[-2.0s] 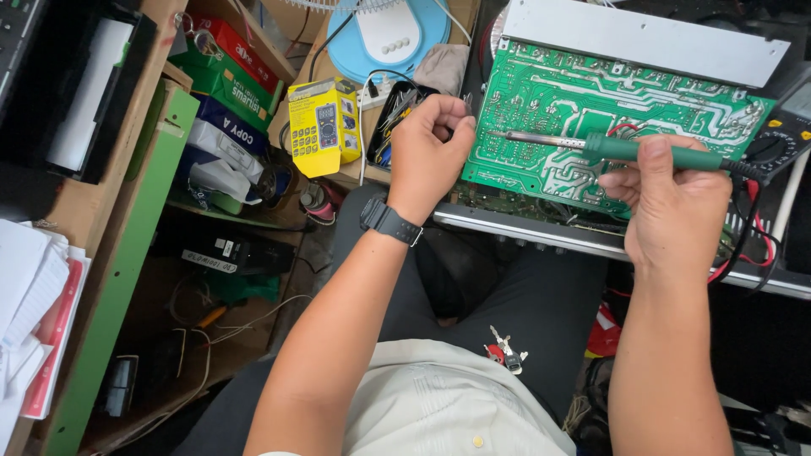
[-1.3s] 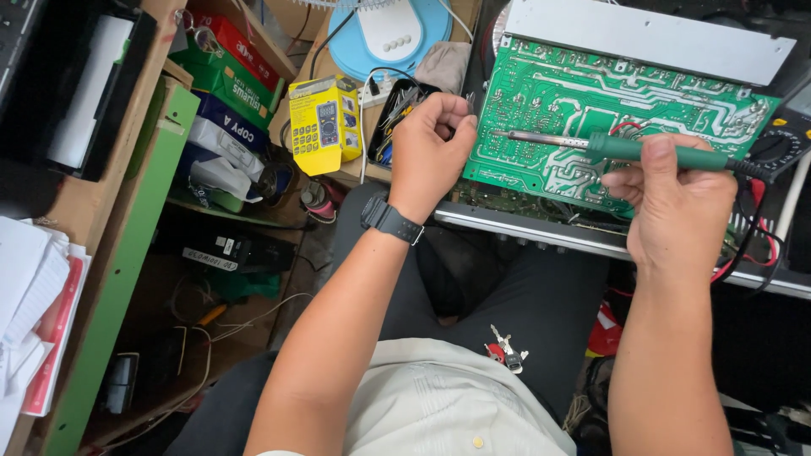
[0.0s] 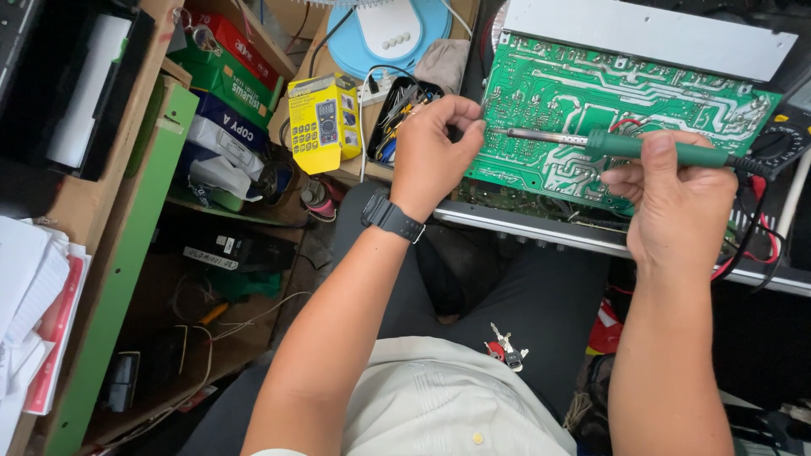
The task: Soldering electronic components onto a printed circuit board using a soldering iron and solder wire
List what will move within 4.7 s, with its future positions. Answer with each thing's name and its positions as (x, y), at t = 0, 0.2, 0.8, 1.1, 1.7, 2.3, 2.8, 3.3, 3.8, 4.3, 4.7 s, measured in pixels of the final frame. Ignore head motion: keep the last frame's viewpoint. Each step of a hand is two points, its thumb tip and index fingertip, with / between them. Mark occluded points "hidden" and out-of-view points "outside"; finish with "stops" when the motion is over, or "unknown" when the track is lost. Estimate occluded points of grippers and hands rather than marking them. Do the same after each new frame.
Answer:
green-handled soldering iron: (604, 143) (604, 145) (616, 144) (617, 143) (613, 144) (614, 143) (695, 152) (585, 191) (596, 187) (606, 191) (587, 193)
small bundle of silver solder wire: (482, 113) (482, 114) (475, 107) (484, 115) (487, 114) (488, 114) (527, 199) (534, 239) stops
left hand: (478, 124)/(480, 121) (478, 124)/(481, 121) (473, 120)/(475, 114) (481, 124)/(484, 116) (483, 122)/(484, 116) (483, 120)/(484, 113) (524, 188)/(520, 201) (533, 224)/(535, 228) (524, 228)/(527, 226) (534, 218)/(541, 215) (544, 222)/(550, 213)
right hand: (657, 130)/(648, 145) (657, 130)/(648, 144) (681, 128)/(658, 141) (679, 128)/(660, 142) (673, 128)/(655, 141) (676, 127)/(659, 142) (644, 231)/(676, 217) (558, 243)/(573, 244) (560, 237)/(574, 242) (571, 240)/(587, 244) (557, 243)/(584, 242)

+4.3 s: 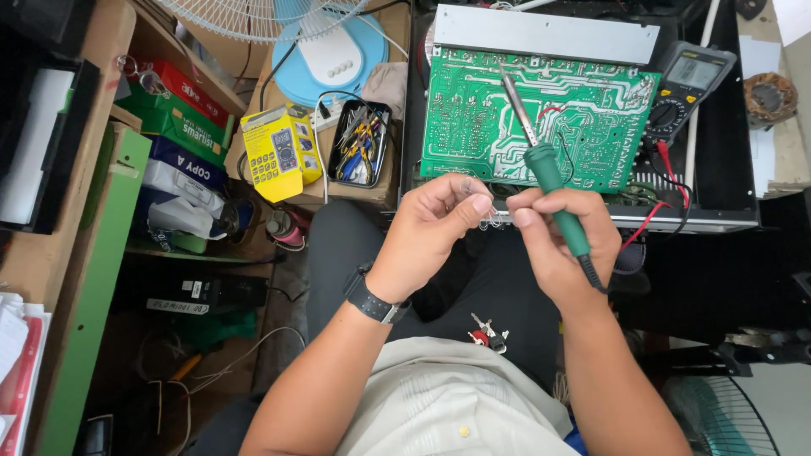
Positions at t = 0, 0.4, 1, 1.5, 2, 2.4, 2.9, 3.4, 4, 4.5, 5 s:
green-handled soldering iron: (541, 161) (527, 166) (537, 154) (574, 154) (520, 168) (522, 148) (585, 142) (576, 110) (558, 115) (552, 118) (550, 118)
small bundle of silver solder wire: (492, 213) (495, 214) (508, 215) (491, 202) (484, 211) (462, 200) (421, 138) (426, 115) (423, 116) (420, 122) (419, 121)
left hand: (487, 195)/(493, 192) (496, 196)/(500, 188) (503, 194)/(512, 199) (485, 185)/(490, 193) (473, 197)/(479, 198) (461, 188)/(459, 195) (419, 141)/(416, 132) (424, 119)/(421, 122) stops
right hand: (522, 208)/(535, 208) (511, 214)/(532, 208) (524, 213)/(537, 205) (528, 206)/(540, 207) (500, 201)/(498, 215) (507, 187)/(506, 199) (613, 157)/(608, 142) (602, 101)/(597, 105) (583, 107)/(581, 112) (578, 109)/(575, 115) (576, 108)/(575, 114)

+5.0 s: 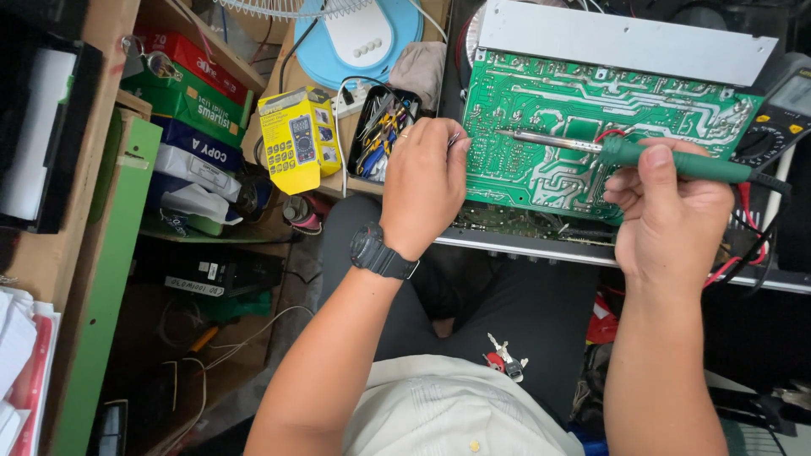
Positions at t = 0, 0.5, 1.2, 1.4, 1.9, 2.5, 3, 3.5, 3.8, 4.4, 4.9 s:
right hand: (655, 146)/(649, 148) (647, 142)/(644, 150) (644, 142)/(640, 149) (644, 142)/(639, 149) (641, 141)/(637, 148) (647, 141)/(641, 146) (647, 138)/(639, 147) (641, 138)/(634, 145) stops

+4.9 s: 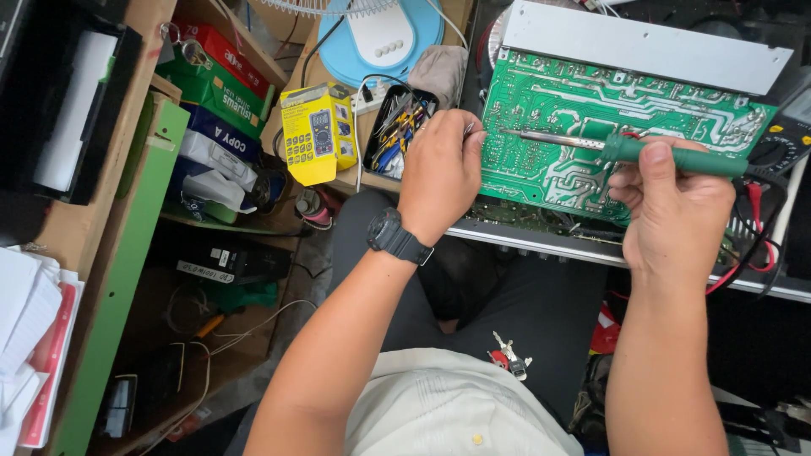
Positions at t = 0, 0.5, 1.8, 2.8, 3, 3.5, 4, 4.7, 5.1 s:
green-handled soldering iron: (621, 148) (637, 144) (628, 127) (625, 127) (625, 128) (627, 127) (635, 132) stops
right hand: (656, 139)/(651, 147) (681, 129)/(664, 142) (665, 110)/(652, 122) (661, 110)/(648, 123) (660, 111)/(648, 122) (668, 109)/(652, 124) (676, 115)/(657, 133) (678, 118)/(662, 132) (681, 118)/(666, 133)

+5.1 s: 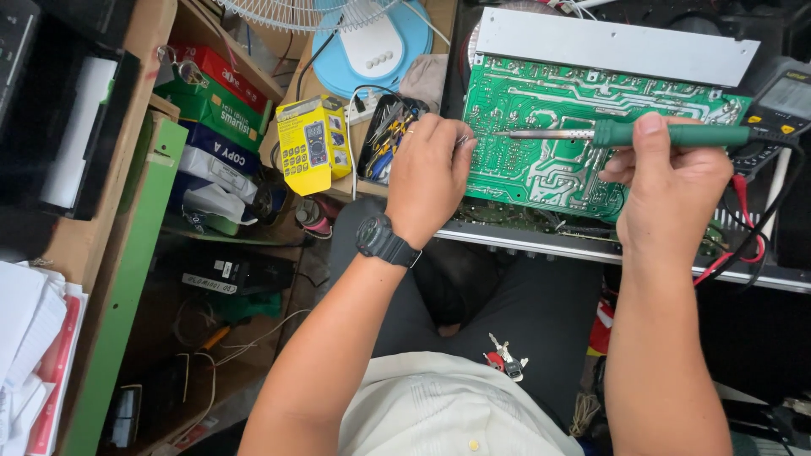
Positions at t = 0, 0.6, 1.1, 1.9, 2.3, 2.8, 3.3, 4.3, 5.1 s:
green-handled soldering iron: (611, 133) (606, 133) (605, 133) (604, 132) (611, 129) (599, 131) (594, 131) stops
small bundle of silver solder wire: (463, 138) (464, 136) (463, 136) (457, 131) (448, 131) (449, 130) (451, 136) (450, 133) (442, 131)
left hand: (469, 142)/(465, 142) (470, 140)/(466, 137) (471, 140)/(466, 137) (463, 134)/(463, 129) (455, 133)/(451, 127) (454, 132)/(450, 139) (458, 138)/(455, 142) (457, 136)/(455, 140) (451, 134)/(449, 138)
right hand: (649, 115)/(638, 130) (643, 114)/(631, 131) (641, 114)/(630, 130) (639, 113)/(628, 130) (649, 112)/(633, 129) (637, 115)/(627, 132) (629, 115)/(621, 131) stops

